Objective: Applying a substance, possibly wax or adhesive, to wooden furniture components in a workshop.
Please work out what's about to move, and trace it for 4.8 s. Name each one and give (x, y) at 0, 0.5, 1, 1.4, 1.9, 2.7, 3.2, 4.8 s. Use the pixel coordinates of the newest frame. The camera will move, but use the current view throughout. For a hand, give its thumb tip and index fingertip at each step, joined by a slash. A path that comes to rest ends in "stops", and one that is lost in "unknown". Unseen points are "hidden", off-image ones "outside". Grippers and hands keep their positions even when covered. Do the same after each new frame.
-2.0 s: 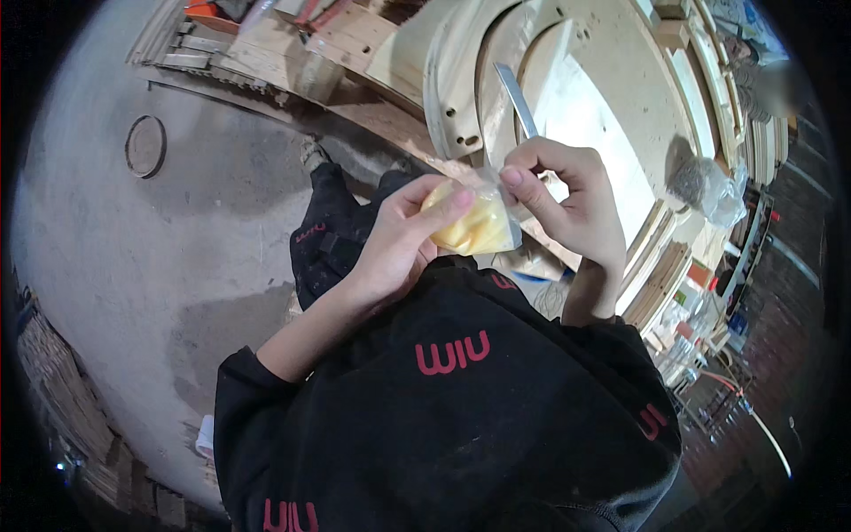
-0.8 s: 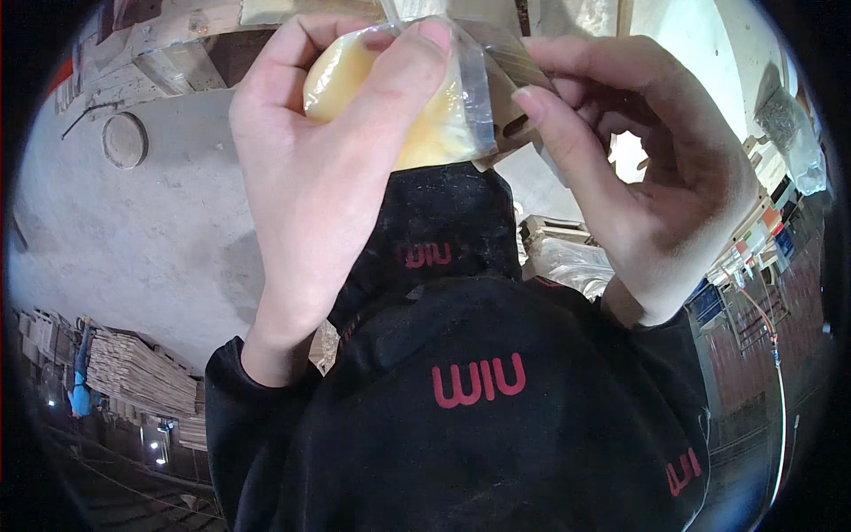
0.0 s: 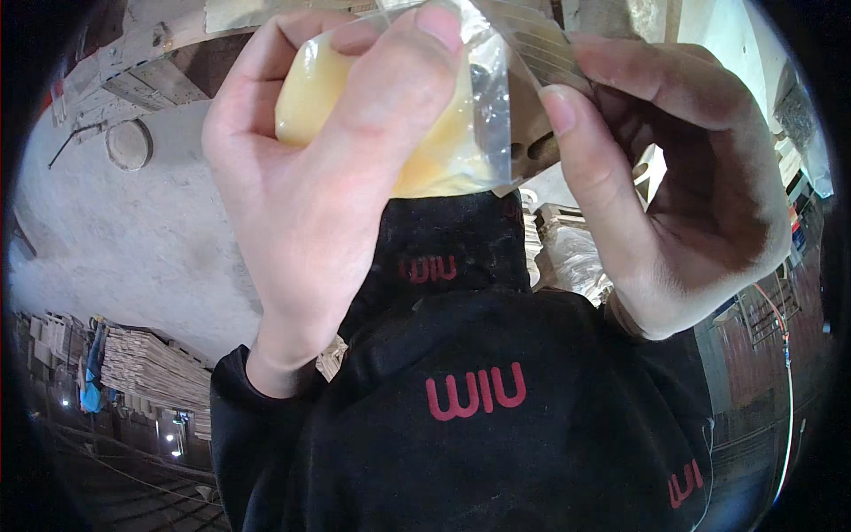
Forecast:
clear plastic pouch of yellow glue: (399, 106) (378, 104) (390, 114) (379, 113) (395, 109) stops
metal utility knife blade: (545, 56) (531, 57) (547, 73) (523, 66) (526, 70) (496, 58) (488, 41) (488, 41)
left hand: (361, 37)/(351, 27) (374, 24)/(399, 28) (330, 42)/(371, 51) (408, 47)/(376, 39) (447, 24)/(390, 48) (434, 23)/(373, 47) (438, 22)/(383, 49) (402, 41)/(401, 17)
right hand: (556, 123)/(578, 33) (556, 116)/(556, 31) (533, 137)/(527, 76) (529, 122)/(530, 82) (559, 106)/(577, 71) (556, 107)/(550, 66) (588, 133)/(571, 86) (546, 107)/(518, 70)

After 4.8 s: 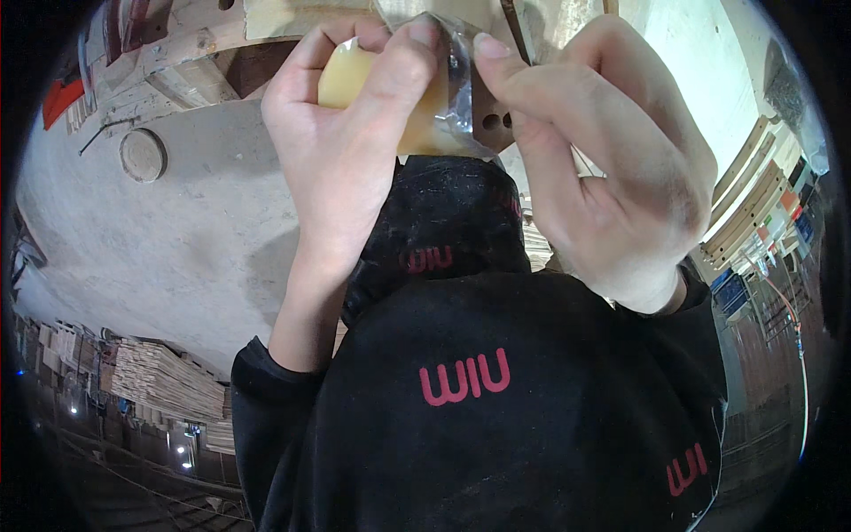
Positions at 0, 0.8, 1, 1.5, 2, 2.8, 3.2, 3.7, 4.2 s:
clear plastic pouch of yellow glue: (404, 90) (402, 92) (408, 90) (379, 159) hidden hidden (346, 126) (422, 82) (417, 86)
metal utility knife blade: (465, 37) (490, 48) (509, 54) (548, 80) (522, 139) (420, 341) (484, 161) (533, 116) (484, 65)
left hand: (408, 43)/(407, 27) (401, 41)/(406, 22) (421, 22)/(406, 36) (347, 137)/(337, 92) unknown
right hand: (516, 83)/(482, 51) (534, 104)/(492, 67) (565, 126)/(528, 85) (568, 99)/(576, 66) (481, 232)/(466, 232) (511, 104)/(512, 66) (511, 120)/(507, 91) (535, 91)/(542, 59) (521, 62)/(520, 35)

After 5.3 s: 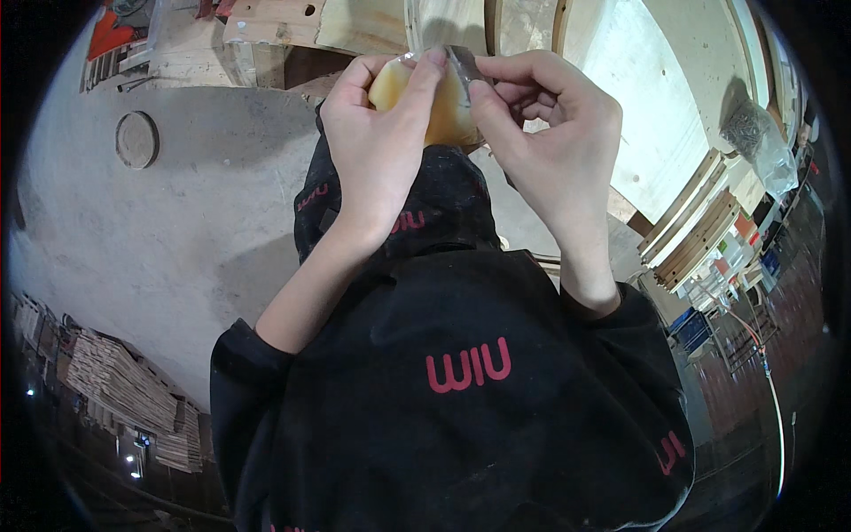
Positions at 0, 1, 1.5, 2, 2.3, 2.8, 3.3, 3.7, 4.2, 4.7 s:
clear plastic pouch of yellow glue: (428, 101) (428, 102) (432, 101) (324, 160) (231, 246) (283, 398) (423, 396) (462, 448) outside (692, 463)
metal utility knife blade: (467, 72) (467, 85) (474, 93) outside outside stops
left hand: (436, 53)/(422, 71) (434, 53)/(425, 76) (433, 49)/(426, 66) (293, 122)/(318, 103) (174, 217)/(207, 178) (221, 420)/(232, 313) (457, 406)/(448, 308) (503, 479)/(499, 410) outside (701, 527)/(742, 468)
right hand: (483, 86)/(489, 74) (494, 112)/(502, 110) (516, 125)/(516, 116) outside outside (389, 402)/(343, 344) (574, 369)/(557, 343) (634, 302)/(652, 273) (624, 483)/(716, 421) (677, 429)/(738, 394)

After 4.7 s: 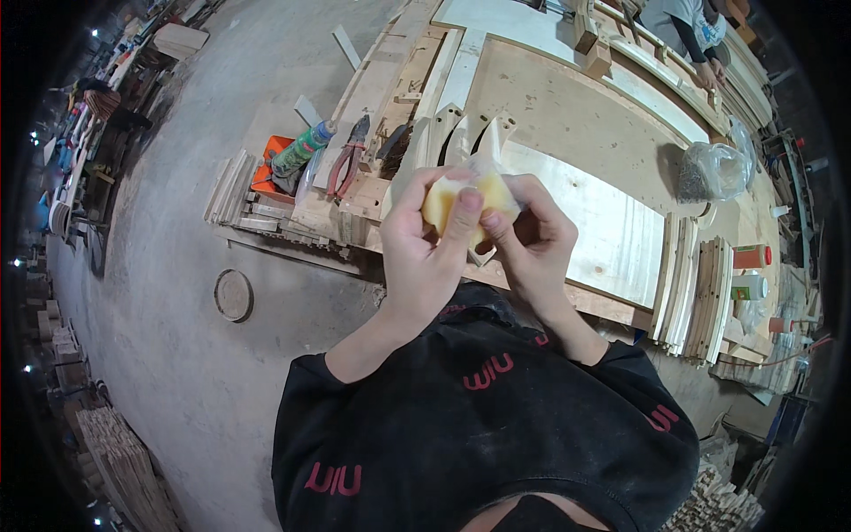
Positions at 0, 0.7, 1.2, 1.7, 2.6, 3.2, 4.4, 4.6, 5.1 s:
clear plastic pouch of yellow glue: (471, 205) (471, 188) (459, 205) (455, 211) (452, 197) (448, 197) (512, 206) (514, 200) (495, 215)
left hand: (475, 190)/(466, 175) (471, 177)/(467, 174) (456, 189)/(450, 188) (456, 201)/(446, 187) (465, 189)/(449, 174) (462, 184)/(448, 171) (477, 189)/(485, 181) (474, 201)/(480, 196) (358, 303)/(367, 304)
right hand: (477, 217)/(481, 187) (486, 196)/(487, 183) (472, 197)/(475, 188) (469, 200)/(473, 188) (471, 184)/(478, 174) (473, 176)/(475, 167) (493, 197)/(476, 164) (510, 184)/(492, 185) (487, 204)/(482, 211)

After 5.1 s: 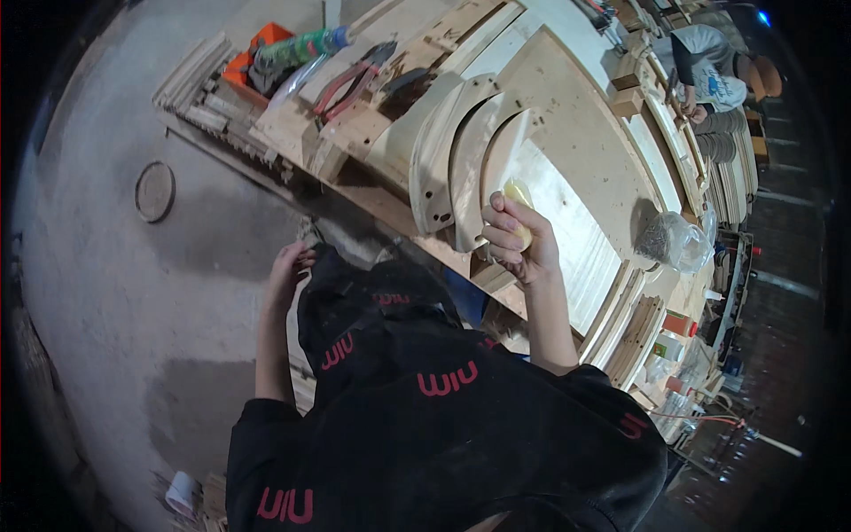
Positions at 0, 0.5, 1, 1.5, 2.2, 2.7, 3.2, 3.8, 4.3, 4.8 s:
clear plastic pouch of yellow glue: (516, 215) (483, 227) (479, 220) (478, 219) (484, 208) (511, 171) (523, 109) (522, 104) (533, 104) (556, 135)
left hand: (299, 244)/(306, 247) (288, 299)/(295, 301) (296, 324)/(299, 326) (301, 326)/(303, 328) (303, 325)/(305, 326) (306, 324)/(309, 325) (305, 322)/(307, 323) (307, 322)/(309, 323) (308, 320)/(311, 321) (308, 313)/(309, 315)
right hand: (511, 200)/(505, 206) (477, 208)/(467, 225) (465, 211)/(476, 233) (465, 211)/(478, 226) (467, 203)/(478, 221) (498, 163)/(496, 176) (510, 81)/(512, 104) (507, 77)/(513, 97) (522, 79)/(525, 99) (551, 110)/(547, 133)

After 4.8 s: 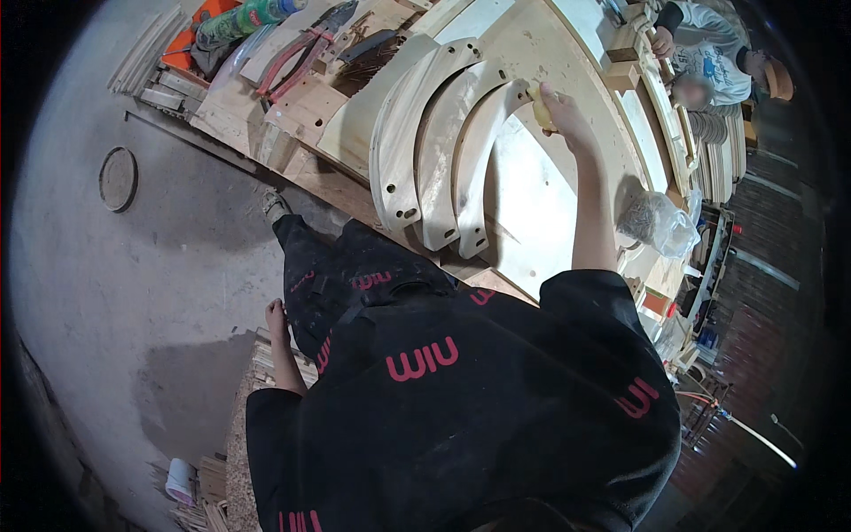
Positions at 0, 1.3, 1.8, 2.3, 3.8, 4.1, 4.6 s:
clear plastic pouch of yellow glue: (544, 110) (525, 222) (499, 244) (495, 239) (528, 90) stops
right hand: (540, 82)/(533, 107) (513, 219)/(509, 221) (498, 237)/(491, 256) (487, 233)/(485, 243) (513, 70)/(519, 93) stops

